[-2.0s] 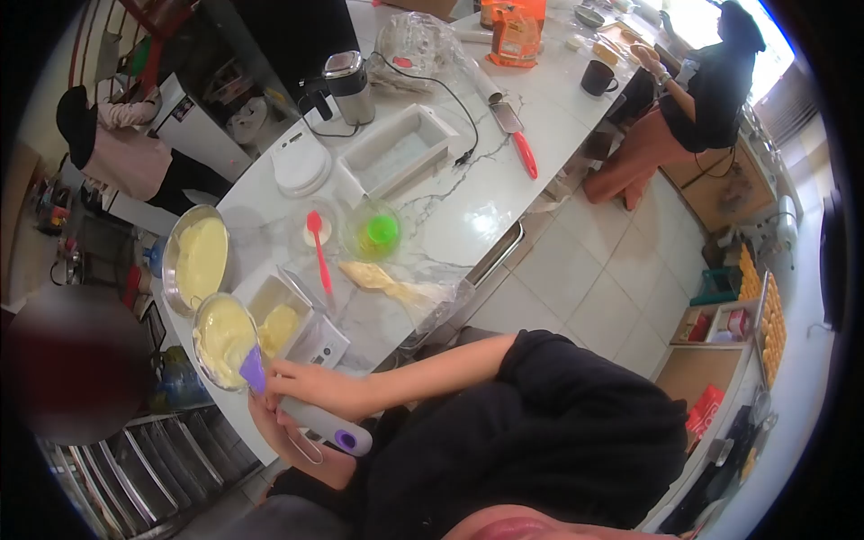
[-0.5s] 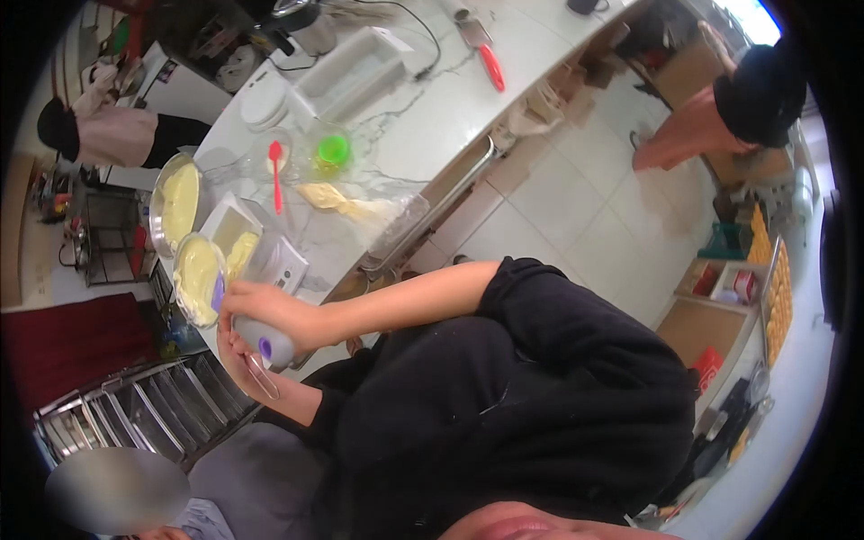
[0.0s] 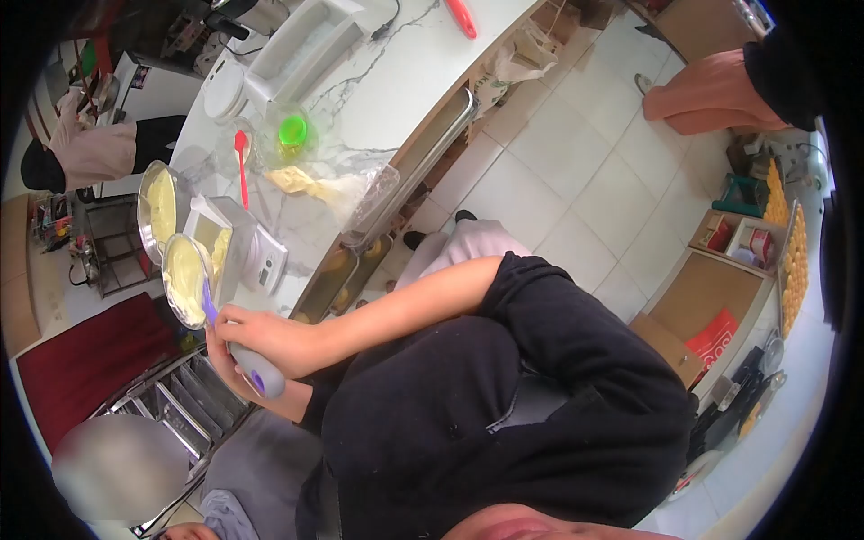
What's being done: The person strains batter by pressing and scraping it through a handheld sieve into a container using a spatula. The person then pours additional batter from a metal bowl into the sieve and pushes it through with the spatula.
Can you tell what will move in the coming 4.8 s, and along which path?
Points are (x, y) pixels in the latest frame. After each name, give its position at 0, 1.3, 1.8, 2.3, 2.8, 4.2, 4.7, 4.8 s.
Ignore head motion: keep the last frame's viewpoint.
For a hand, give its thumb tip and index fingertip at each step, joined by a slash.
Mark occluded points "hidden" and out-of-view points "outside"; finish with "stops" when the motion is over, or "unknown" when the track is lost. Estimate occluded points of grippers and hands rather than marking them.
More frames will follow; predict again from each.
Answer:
metal sieve with wire handle: (186, 279) (159, 284) (161, 284) (163, 292) (169, 293) (165, 284) stops
purple spatula with gray handle: (232, 344) (90, 279) (104, 265) (98, 277) (84, 284) (111, 274) (107, 270) (110, 262)
left hand: (210, 329)/(217, 321) (184, 305)/(196, 305) (185, 299)/(196, 298) (186, 303)/(196, 301) (187, 294)/(196, 293) (189, 299)/(199, 298) stops
right hand: (251, 374)/(228, 352) (77, 297)/(102, 287) (92, 279)/(114, 274) (90, 306)/(112, 295) (76, 323)/(99, 310) (104, 294)/(124, 290) (102, 293)/(120, 282) (100, 283)/(120, 277)

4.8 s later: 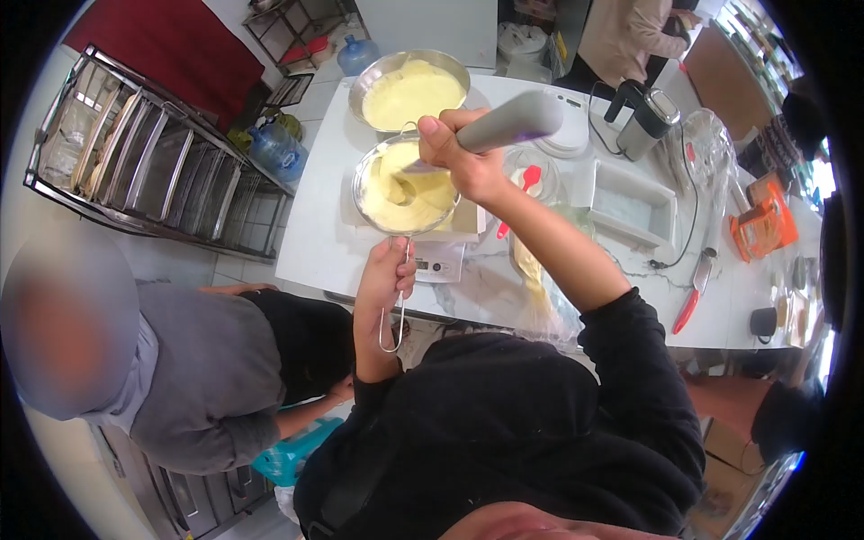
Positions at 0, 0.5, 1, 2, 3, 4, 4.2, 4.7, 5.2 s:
metal sieve with wire handle: (406, 186) (386, 198) (392, 198) (411, 203) (424, 204) (403, 203) (407, 203) (392, 208) (402, 203)
purple spatula with gray handle: (470, 139) (454, 142) (473, 121) (499, 145) (510, 151) (474, 143) (461, 153) (467, 166) (472, 188)
left hand: (402, 235)/(411, 251) (384, 236)/(393, 253) (386, 240)/(392, 256) (403, 240)/(409, 256) (415, 233)/(421, 249) (396, 237)/(403, 251) (401, 238)/(408, 253) (390, 241)/(397, 256) (397, 246)/(405, 263)
right hand: (424, 118)/(445, 158) (389, 147)/(427, 181) (412, 142)/(457, 169) (445, 154)/(475, 187) (465, 185)/(495, 189) (430, 180)/(448, 193) (408, 166)/(436, 177) (419, 199)/(468, 204) (412, 187)/(454, 202)

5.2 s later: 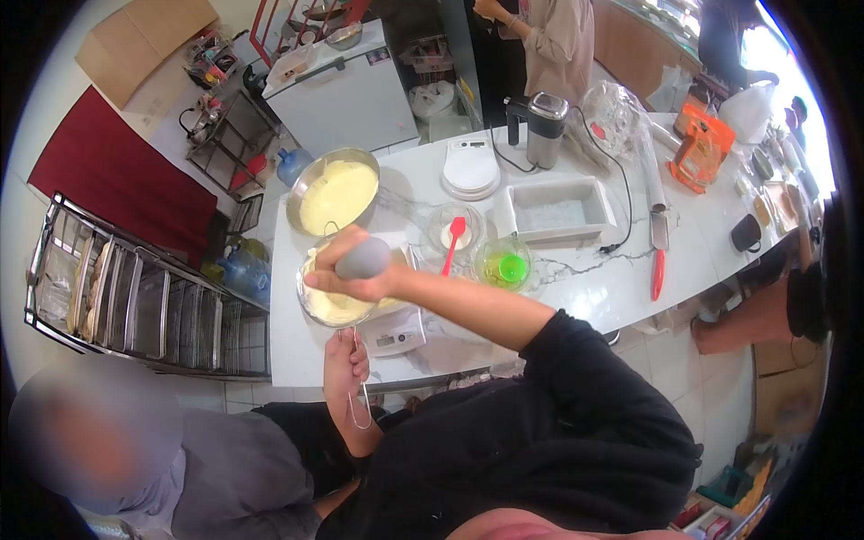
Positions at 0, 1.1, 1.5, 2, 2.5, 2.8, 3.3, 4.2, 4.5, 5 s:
metal sieve with wire handle: (336, 293) (339, 273) (340, 275) (339, 277) (330, 280) (333, 283) (336, 280) (336, 283) (334, 282) (323, 285)
purple spatula with gray handle: (354, 266) (383, 270) (388, 260) (386, 237) (370, 219) (365, 219) (351, 224) (337, 254) (336, 257) (361, 275)
left hand: (344, 328)/(355, 340) (352, 321)/(362, 334) (355, 311)/(368, 324) (356, 315)/(371, 324) (349, 322)/(362, 331) (348, 323)/(361, 335) (347, 320)/(360, 332) (350, 322)/(362, 332) (347, 320)/(358, 330) (339, 324)/(352, 334)
right hand: (309, 281)/(347, 281) (337, 284)/(373, 283) (370, 256)/(383, 266) (387, 202)/(405, 231) (368, 178)/(390, 205) (362, 174)/(386, 197) (341, 183)/(373, 200) (298, 247)/(327, 272) (303, 258)/(334, 273) (341, 280)/(356, 289)

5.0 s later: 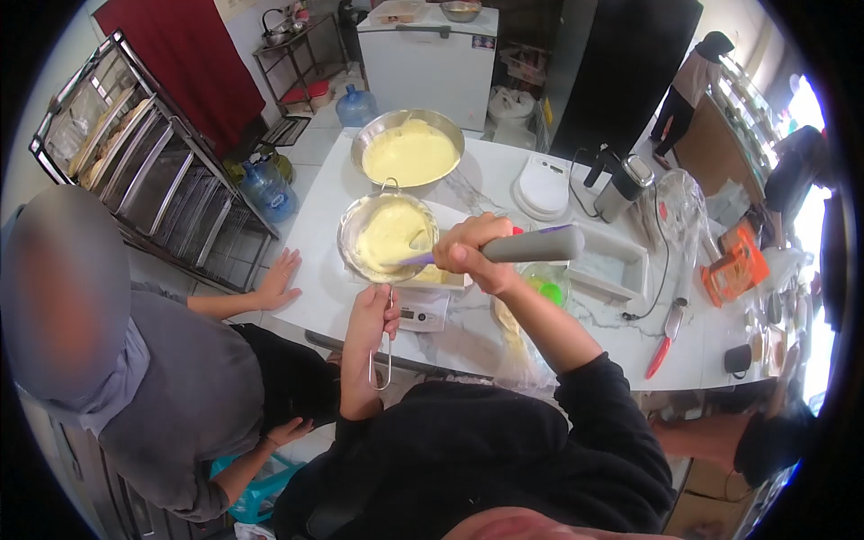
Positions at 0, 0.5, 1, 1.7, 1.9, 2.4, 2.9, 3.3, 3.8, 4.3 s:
metal sieve with wire handle: (387, 238) (398, 239) (402, 235) (408, 239) (395, 248) (387, 227) (409, 234) (407, 239) (402, 242) (406, 234)
purple spatula with gray handle: (473, 251) (490, 233) (500, 222) (466, 254) (460, 261) (444, 295) (413, 302) (475, 241) (479, 236) (484, 261)
left hand: (388, 283)/(395, 299) (395, 287)/(402, 302) (394, 282)/(399, 298) (395, 288)/(398, 303) (387, 288)/(389, 301) (301, 295)/(304, 263) (395, 295)/(396, 299) (401, 284)/(405, 298) stops
right hand: (454, 248)/(456, 262) (466, 210)/(467, 242) (460, 204)/(470, 245) (434, 233)/(439, 249) (433, 236)/(439, 262) (410, 279)/(428, 296) (376, 305)/(399, 306) (442, 225)/(449, 243) (460, 228)/(460, 249) (447, 259)/(461, 265)

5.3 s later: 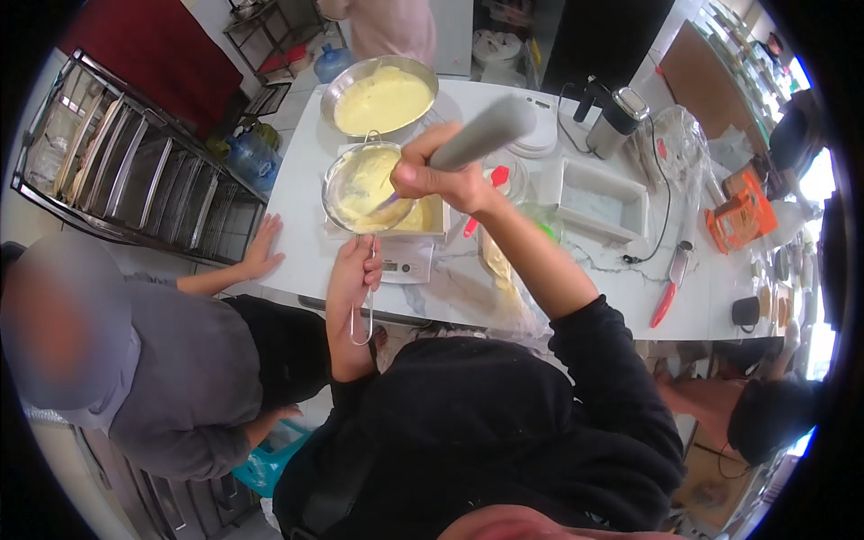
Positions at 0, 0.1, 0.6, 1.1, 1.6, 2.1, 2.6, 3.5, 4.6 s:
metal sieve with wire handle: (370, 189) (372, 189) (387, 172) (369, 192) (364, 186) (366, 195) (362, 191) (364, 192) (378, 184)
purple spatula with gray handle: (441, 159) (456, 147) (380, 182) (456, 164) (463, 146) (424, 109) (402, 102) (412, 248) (438, 197)
right hand: (399, 167)/(432, 185) (399, 149)/(436, 181) (336, 200)/(369, 206) (417, 136)/(425, 182) (434, 102)/(433, 150) (403, 88)/(436, 122) (367, 95)/(400, 117) (388, 253)/(415, 261) (399, 189)/(413, 201)

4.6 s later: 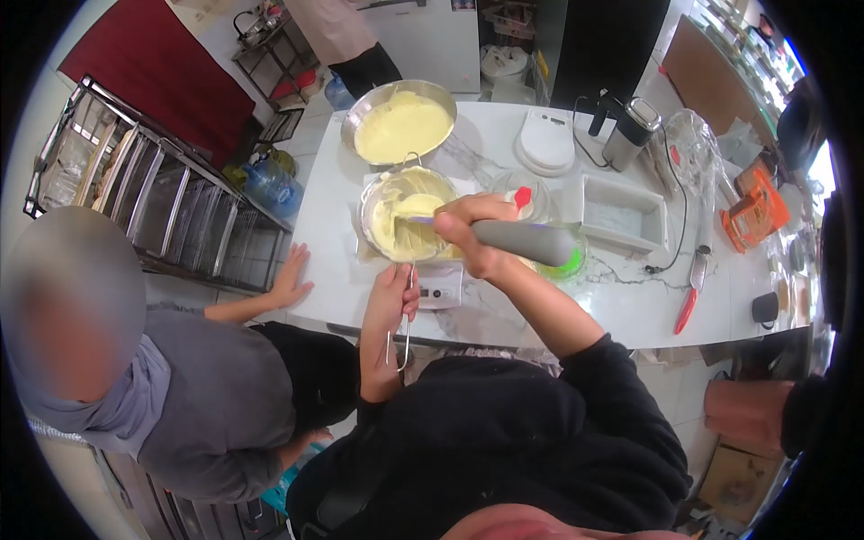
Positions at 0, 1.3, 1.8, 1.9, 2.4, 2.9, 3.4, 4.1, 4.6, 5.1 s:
metal sieve with wire handle: (409, 215) (410, 214) (404, 214) (406, 213) (409, 213) (401, 226) (399, 227) (407, 238) (409, 227) (408, 222)
purple spatula with gray handle: (475, 231) (470, 254) (498, 235) (474, 227) (479, 226) (491, 191) (495, 190) (460, 210) (473, 184) (489, 147)
right hand: (439, 225)/(451, 235) (421, 239)/(430, 250) (437, 211)/(453, 230) (416, 218)/(439, 232) (421, 251)/(455, 254) (438, 223)/(472, 233) (427, 204)/(447, 223) (397, 218)/(432, 231) (411, 183)/(447, 208) (473, 114)/(495, 142)

